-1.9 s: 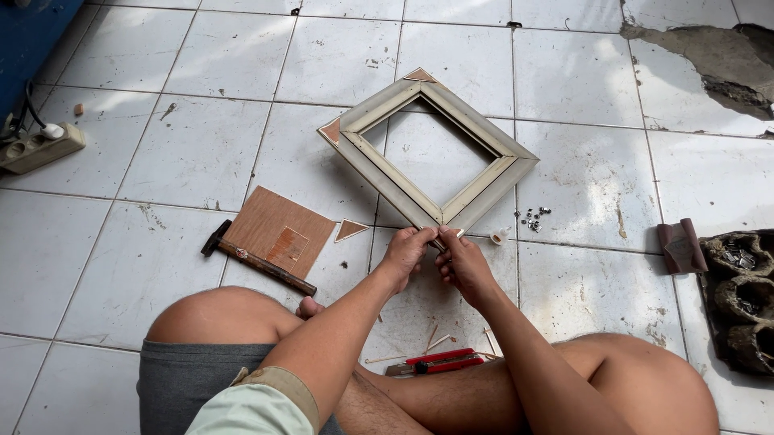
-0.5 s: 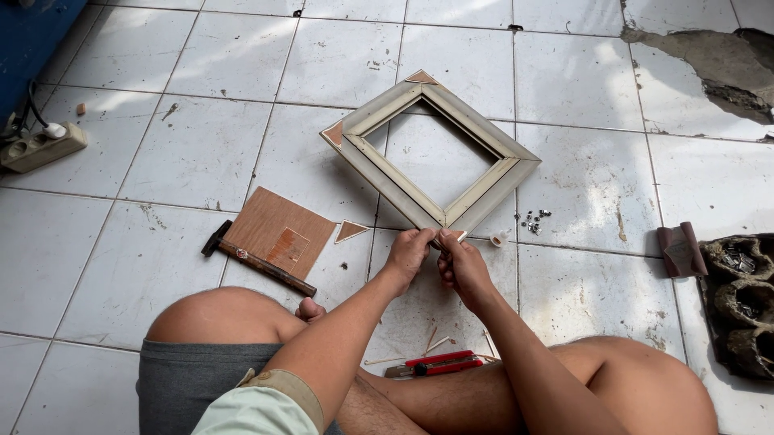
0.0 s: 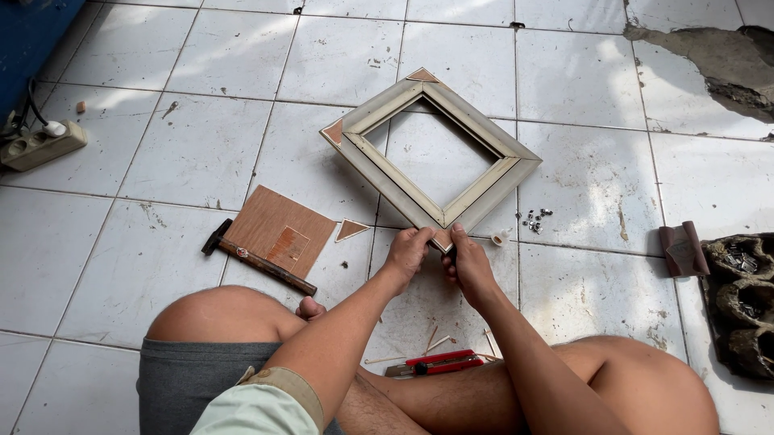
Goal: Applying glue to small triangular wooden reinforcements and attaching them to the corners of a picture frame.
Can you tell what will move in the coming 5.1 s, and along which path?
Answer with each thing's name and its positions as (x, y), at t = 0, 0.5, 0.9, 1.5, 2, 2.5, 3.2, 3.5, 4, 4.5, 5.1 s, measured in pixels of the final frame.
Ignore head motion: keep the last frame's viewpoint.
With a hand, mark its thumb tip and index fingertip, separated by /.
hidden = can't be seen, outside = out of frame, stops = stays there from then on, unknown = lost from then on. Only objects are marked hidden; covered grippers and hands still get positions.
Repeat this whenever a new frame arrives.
grey-beige picture frame: (431, 157) (430, 158) (427, 152) (458, 147) (413, 144) (427, 156) stops
small wooden triangle: (350, 228) (350, 228) (350, 228) (350, 228) (350, 228) (357, 238) (366, 250) (373, 264) (421, 231) (429, 233) (425, 243)
left hand: (433, 230)/(428, 244) (437, 226)/(429, 245) (426, 225)/(422, 241) (417, 199)/(401, 216) (380, 188)/(397, 204) (361, 215)/(364, 212) (355, 249)/(358, 233) (369, 258)/(355, 251) (420, 247)/(418, 253) (414, 240)/(416, 232) (410, 245)/(414, 240)
right hand: (458, 223)/(442, 247) (456, 222)/(442, 250) (452, 232)/(436, 247) (492, 188)/(473, 181) (502, 195)/(468, 200) (442, 239)/(435, 255) (440, 271)/(438, 279) (440, 267)/(437, 274) (446, 238)/(446, 237) (450, 237)/(453, 228) (436, 244)/(439, 230)

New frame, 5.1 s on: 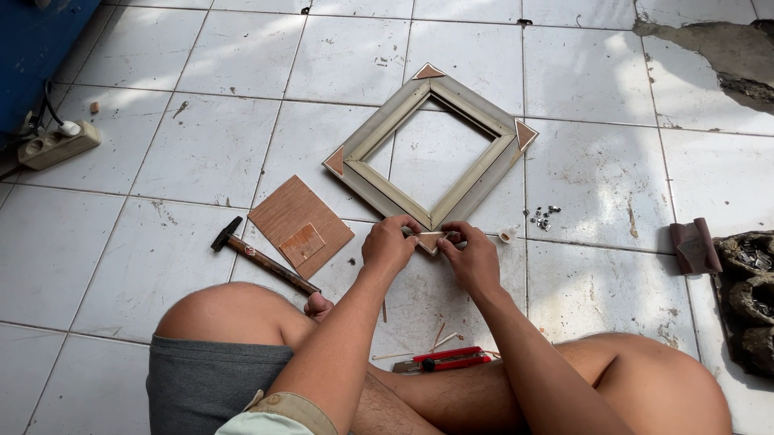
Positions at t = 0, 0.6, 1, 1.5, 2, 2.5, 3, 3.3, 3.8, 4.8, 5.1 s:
small wooden triangle: (429, 240) (432, 241) (432, 245) (397, 216) (399, 217) (397, 216) (397, 216) (397, 215) (396, 212) (410, 220) (430, 245)
small white glue bottle: (505, 236) (504, 235) (503, 234) (448, 252) (448, 251) (450, 255) (447, 253) (442, 256) (435, 262) (459, 250) (495, 232)
left hand: (414, 242)/(419, 237) (415, 233)/(416, 226) (434, 259)/(423, 240) (409, 226)/(386, 216) (410, 227)/(389, 217) (410, 227)/(388, 216) (409, 227)/(387, 217) (408, 223)/(386, 218) (410, 220)/(386, 217) (418, 231)/(398, 219) (434, 256)/(421, 238)
right hand: (440, 242)/(443, 228) (510, 234)/(518, 224) (494, 237)/(500, 229) (442, 260)/(449, 255) (441, 255)/(449, 255) (445, 259)/(453, 263) (442, 258)/(451, 263) (436, 258)/(446, 264) (430, 265)/(441, 271) (452, 249)/(451, 265) (487, 238)/(482, 236)

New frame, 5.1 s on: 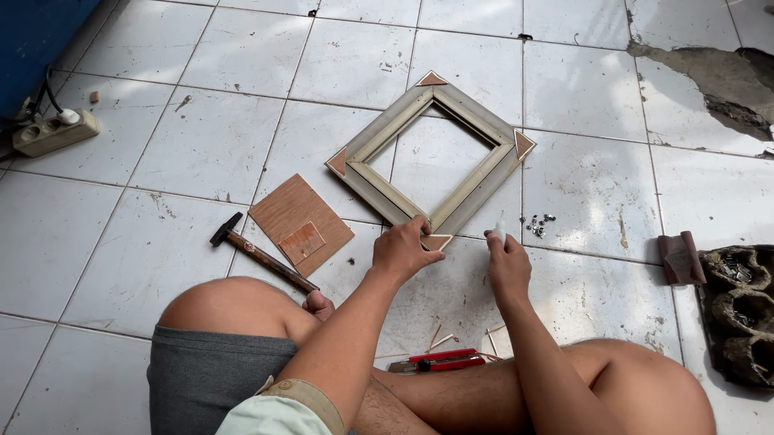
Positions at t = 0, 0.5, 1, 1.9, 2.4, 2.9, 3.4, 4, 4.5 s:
left hand: (440, 253)/(427, 235) (438, 255)/(424, 236) (427, 226)/(407, 227) (420, 238)/(410, 247) (422, 238)/(412, 247) (422, 238)/(412, 247) (420, 235)/(414, 245) (448, 228)/(440, 251) (446, 227)/(439, 243)
right hand: (492, 237)/(486, 236) (498, 241)/(504, 228) (508, 251)/(523, 243) (442, 276)/(437, 249) (446, 276)/(436, 250) (446, 277)/(435, 250) (451, 255)/(449, 234) (456, 222)/(455, 241) (453, 221)/(449, 237)

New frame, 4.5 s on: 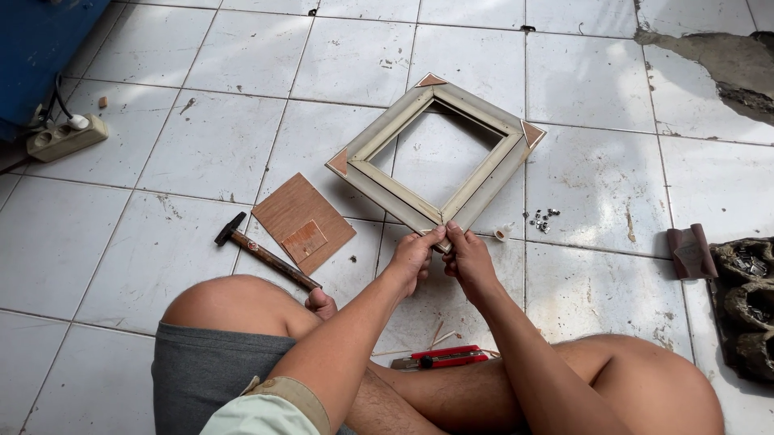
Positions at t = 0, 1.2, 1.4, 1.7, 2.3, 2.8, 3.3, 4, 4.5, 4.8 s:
small wooden triangle: (441, 238) (442, 238) (444, 238) (449, 239) (444, 238) (441, 237) (443, 241) (430, 240) (424, 239) (419, 237)
right hand: (451, 222)/(448, 239) (453, 222)/(453, 243) (453, 223)/(454, 241) (472, 221)/(459, 242) (454, 225)/(456, 239) (457, 220)/(445, 243) (453, 228)/(455, 244) (448, 232)/(453, 240) (489, 236)/(473, 244) (494, 249)/(532, 237)

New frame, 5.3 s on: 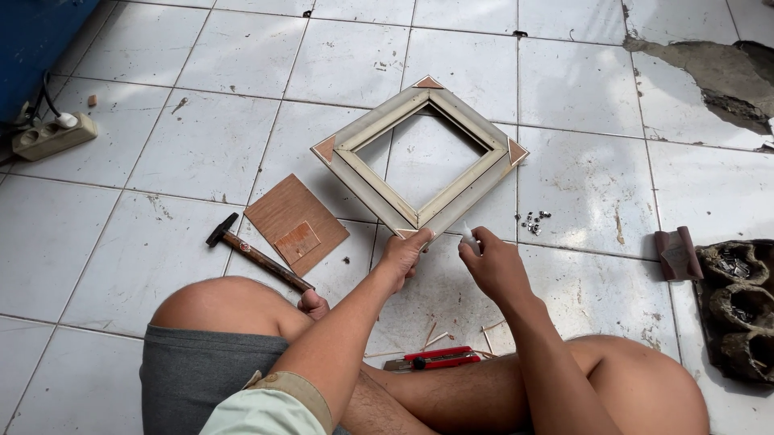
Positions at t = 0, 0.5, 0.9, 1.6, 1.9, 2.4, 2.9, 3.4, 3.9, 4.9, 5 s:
grey-beige picture frame: (420, 158) (420, 158) (420, 157) (419, 159) (421, 160) (427, 157) (431, 150) (432, 150) (436, 150) stops
small wooden triangle: (416, 237) (418, 237) (418, 238) (415, 239) (423, 241) (433, 242) (435, 237) (438, 234) (443, 235) stops
small white glue bottle: (470, 240) (461, 248) (457, 249) (480, 236) (497, 231) stops
left hand: (431, 240)/(424, 253) (430, 242)/(425, 253) (430, 242)/(424, 254) (427, 239)/(424, 255) (433, 241)/(430, 258) (444, 236)/(436, 251) (448, 231)/(440, 246) (450, 232)/(443, 245) (454, 230)/(446, 242) (441, 214)/(441, 251) (436, 208)/(439, 246)
right hand: (464, 246)/(468, 242) (454, 255)/(460, 247) (451, 257)/(454, 249) (471, 238)/(476, 231) (488, 239)/(491, 223) (458, 225)/(458, 235) (477, 215)/(454, 232) (472, 213)/(452, 238) (478, 216)/(457, 238) (472, 212)/(456, 231) (464, 209)/(453, 230)

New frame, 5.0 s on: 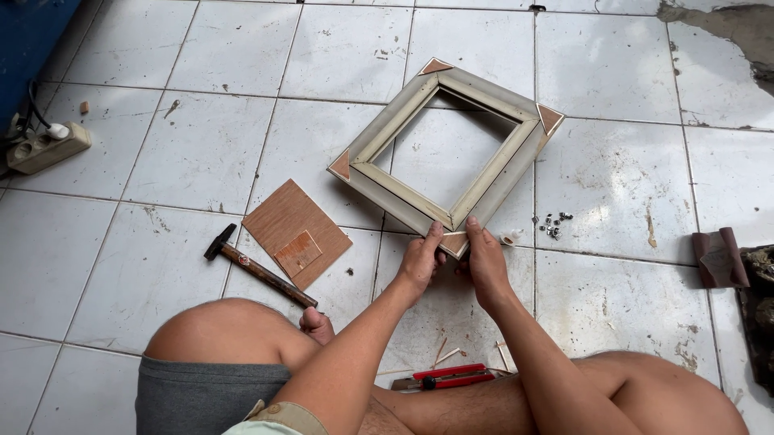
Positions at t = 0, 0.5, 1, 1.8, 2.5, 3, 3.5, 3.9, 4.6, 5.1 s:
grey-beige picture frame: (445, 152) (436, 167) (444, 176) (392, 175) (198, 180) outside outside outside outside outside
small wooden triangle: (453, 243) (435, 259) (359, 236) (281, 201) outside outside outside outside outside outside
left hand: (442, 217)/(447, 257) (442, 247)/(429, 269) (317, 238)/(370, 247) (392, 224)/(412, 253) outside outside outside outside outside outside
right hand: (472, 218)/(461, 241) (470, 219)/(484, 221) (516, 222)/(531, 217) (466, 255)/(449, 259) (289, 416)/(273, 415) outside outside outside outside outside

